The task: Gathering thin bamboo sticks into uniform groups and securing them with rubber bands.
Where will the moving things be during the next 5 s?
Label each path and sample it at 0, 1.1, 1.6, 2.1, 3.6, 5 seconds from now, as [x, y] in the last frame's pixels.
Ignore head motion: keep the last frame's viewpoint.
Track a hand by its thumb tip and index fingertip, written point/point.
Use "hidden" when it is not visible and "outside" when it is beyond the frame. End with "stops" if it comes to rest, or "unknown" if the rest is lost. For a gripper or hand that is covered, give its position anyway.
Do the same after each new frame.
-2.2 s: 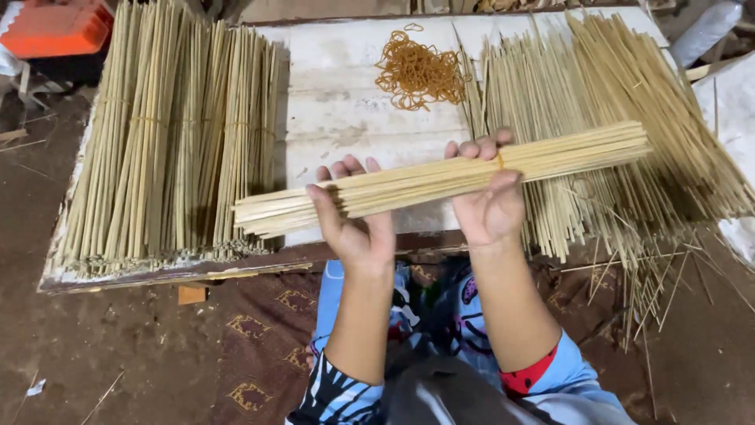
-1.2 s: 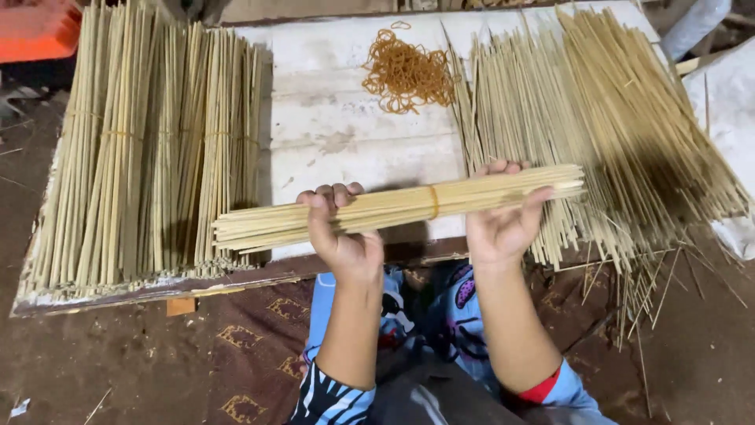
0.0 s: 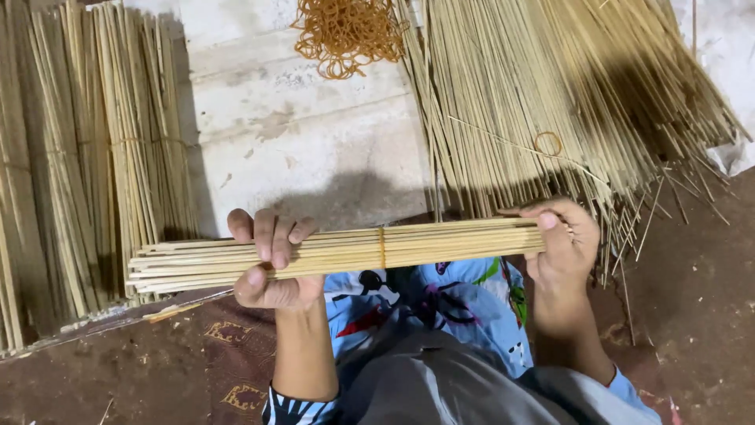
rubber-banded bundle of bamboo sticks: [348, 250] [361, 234] [373, 251] [395, 181] [398, 190] [138, 132]
left hand: [256, 272]/[236, 240] [315, 219]/[319, 198] [258, 176]/[228, 155] [404, 229]/[395, 200] [420, 218]/[426, 205] [118, 189]/[122, 171]
right hand: [549, 216]/[537, 214] [457, 344]/[426, 284] [457, 338]/[439, 310] [407, 328]/[392, 258] [416, 350]/[404, 287] [137, 200]/[122, 149]

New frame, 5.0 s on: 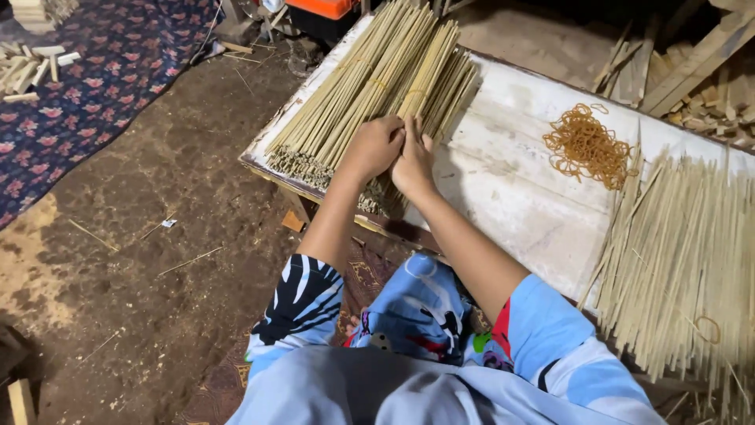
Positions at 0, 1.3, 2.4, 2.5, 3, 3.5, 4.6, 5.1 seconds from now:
rubber-banded bundle of bamboo sticks: [409, 112] [441, 111] stops
large pile of loose bamboo sticks: [690, 266] [690, 266] [690, 266] [690, 266] [738, 291] [715, 291] [717, 298] [720, 296]
left hand: [401, 132]/[405, 125] [435, 149]/[444, 133] [527, 203]/[535, 178] [563, 253]/[570, 230] [691, 324]/[649, 256] [706, 313]/[657, 242] [717, 317]/[677, 256] [616, 248]/[621, 215]
right hand: [389, 146]/[410, 114] [456, 189]/[451, 147] [539, 216]/[548, 161] [595, 241]/[615, 205] outside outside outside outside

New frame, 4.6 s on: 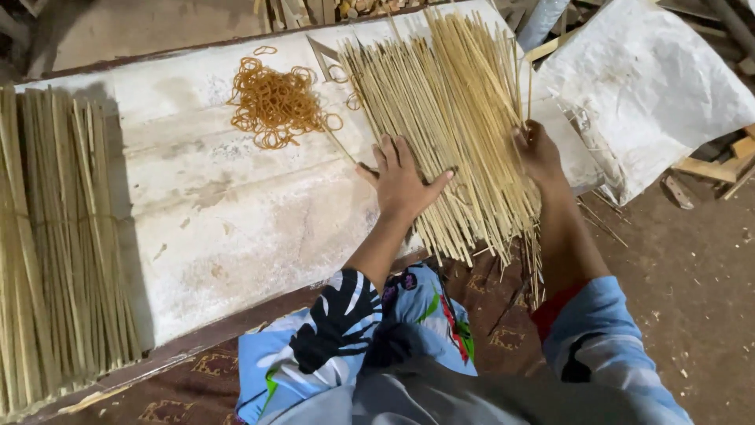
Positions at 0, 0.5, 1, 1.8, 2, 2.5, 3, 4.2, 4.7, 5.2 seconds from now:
large pile of loose bamboo sticks: [454, 136] [454, 133] [454, 133] [463, 123] [455, 124] [478, 118] [477, 113] [477, 104] stops
left hand: [451, 169]/[401, 137] [364, 163]/[345, 133] [352, 160]/[355, 146] [387, 159]/[371, 131] [447, 157]/[401, 123] [485, 146]/[436, 114] [498, 137]/[446, 108] [409, 173]/[407, 157] [420, 168]/[416, 156] [463, 150]/[460, 146]
right hand: [513, 129]/[527, 126] [529, 117]/[548, 119] [508, 124]/[528, 105] [416, 154]/[416, 147] [479, 118]/[507, 88] [506, 125]/[538, 104] [504, 116]/[527, 94] [533, 92]/[547, 81] [534, 105]/[539, 93] [524, 111]/[524, 103]

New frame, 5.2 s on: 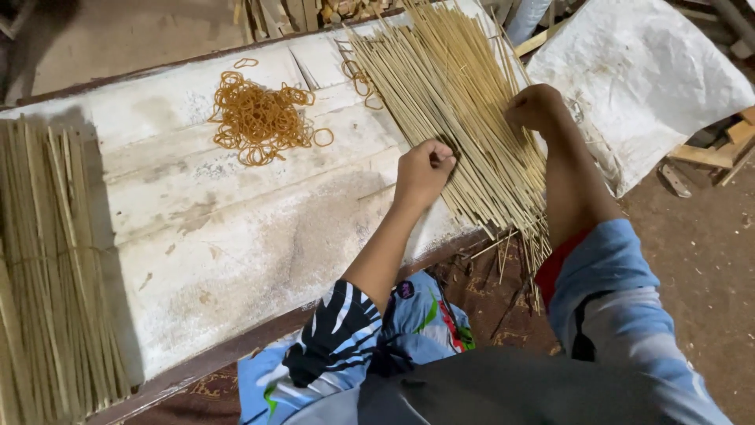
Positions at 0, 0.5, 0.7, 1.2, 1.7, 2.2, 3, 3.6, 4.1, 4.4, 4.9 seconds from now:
pair of thin bamboo sticks: hidden hidden hidden [235, 170] [215, 201] stops
thin bamboo stick: hidden hidden hidden hidden hidden hidden [458, 117] [461, 113] [453, 109] [440, 96] [335, 141]
left hand: [452, 162]/[449, 159] [452, 153]/[451, 147] [448, 149]/[448, 141] [273, 257]/[246, 228] [247, 265]/[227, 237] [450, 204]/[451, 184] [488, 168]/[479, 163] [462, 178]/[416, 147] [460, 176]/[457, 156] [448, 177]/[446, 157] [364, 221]/[348, 188]
right hand: [510, 116]/[510, 108] [518, 103]/[513, 101] [497, 100]/[495, 89] [272, 223]/[265, 199] [266, 242]/[251, 232] [503, 158]/[513, 145] [486, 179]/[490, 166] [518, 169]/[527, 157] [528, 162]/[523, 157] [536, 161]/[533, 150] [381, 247]/[372, 220]

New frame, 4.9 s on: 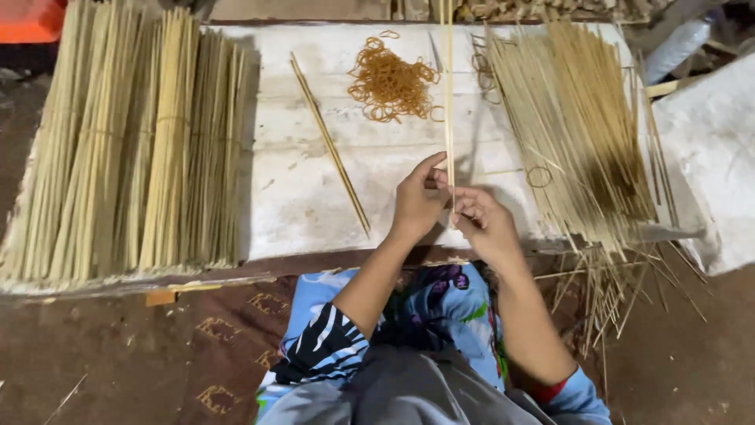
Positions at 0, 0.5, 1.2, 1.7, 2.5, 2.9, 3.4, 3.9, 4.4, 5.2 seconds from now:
thin bamboo stick: [447, 112] [313, 142] hidden hidden hidden hidden hidden hidden hidden hidden
thin bamboo stick: [452, 112] [317, 141] hidden hidden hidden hidden hidden hidden hidden hidden
pair of thin bamboo sticks: hidden hidden hidden hidden [588, 128] [591, 125] [354, 113] [307, 142] [327, 139] hidden
left hand: [446, 190]/[442, 157] [347, 232]/[325, 190] [396, 244]/[380, 191] [541, 218]/[546, 206] [579, 196]/[578, 190] [561, 200]/[565, 173] [371, 228]/[361, 181] [330, 226]/[311, 194] [509, 229]/[515, 216] [601, 198]/[594, 184]
right hand: [452, 219]/[453, 192] [358, 236]/[348, 204] [423, 211]/[422, 181] [593, 202]/[593, 197] [583, 199]/[586, 194] [572, 193]/[581, 176] [379, 213]/[376, 181] [344, 217]/[335, 190] [593, 196]/[610, 187] [602, 203]/[608, 194]

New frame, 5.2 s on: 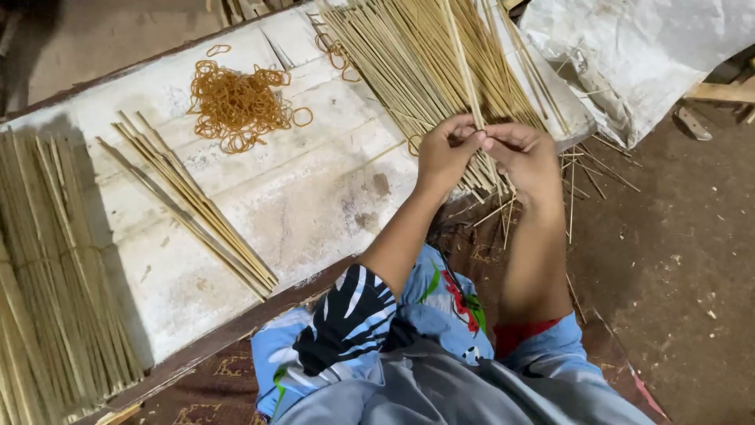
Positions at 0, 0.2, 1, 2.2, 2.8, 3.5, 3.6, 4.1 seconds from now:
pair of thin bamboo sticks: [465, 71] [466, 75] [164, 219] hidden hidden hidden hidden hidden
pair of thin bamboo sticks: hidden hidden hidden hidden hidden [400, 88] [351, 103] [155, 232]
left hand: [480, 137]/[471, 123] [469, 137]/[468, 121] [225, 274]/[189, 247] [402, 218]/[396, 191] [458, 162]/[460, 152] [405, 182]/[402, 159] [369, 201]/[366, 180] [230, 296]/[202, 276]
right hand: [483, 141]/[485, 130] [482, 140]/[484, 125] [249, 263]/[221, 246] [487, 145]/[496, 131] [496, 132]/[495, 124] [411, 187]/[413, 157] [384, 205]/[377, 180] [250, 289]/[228, 272]

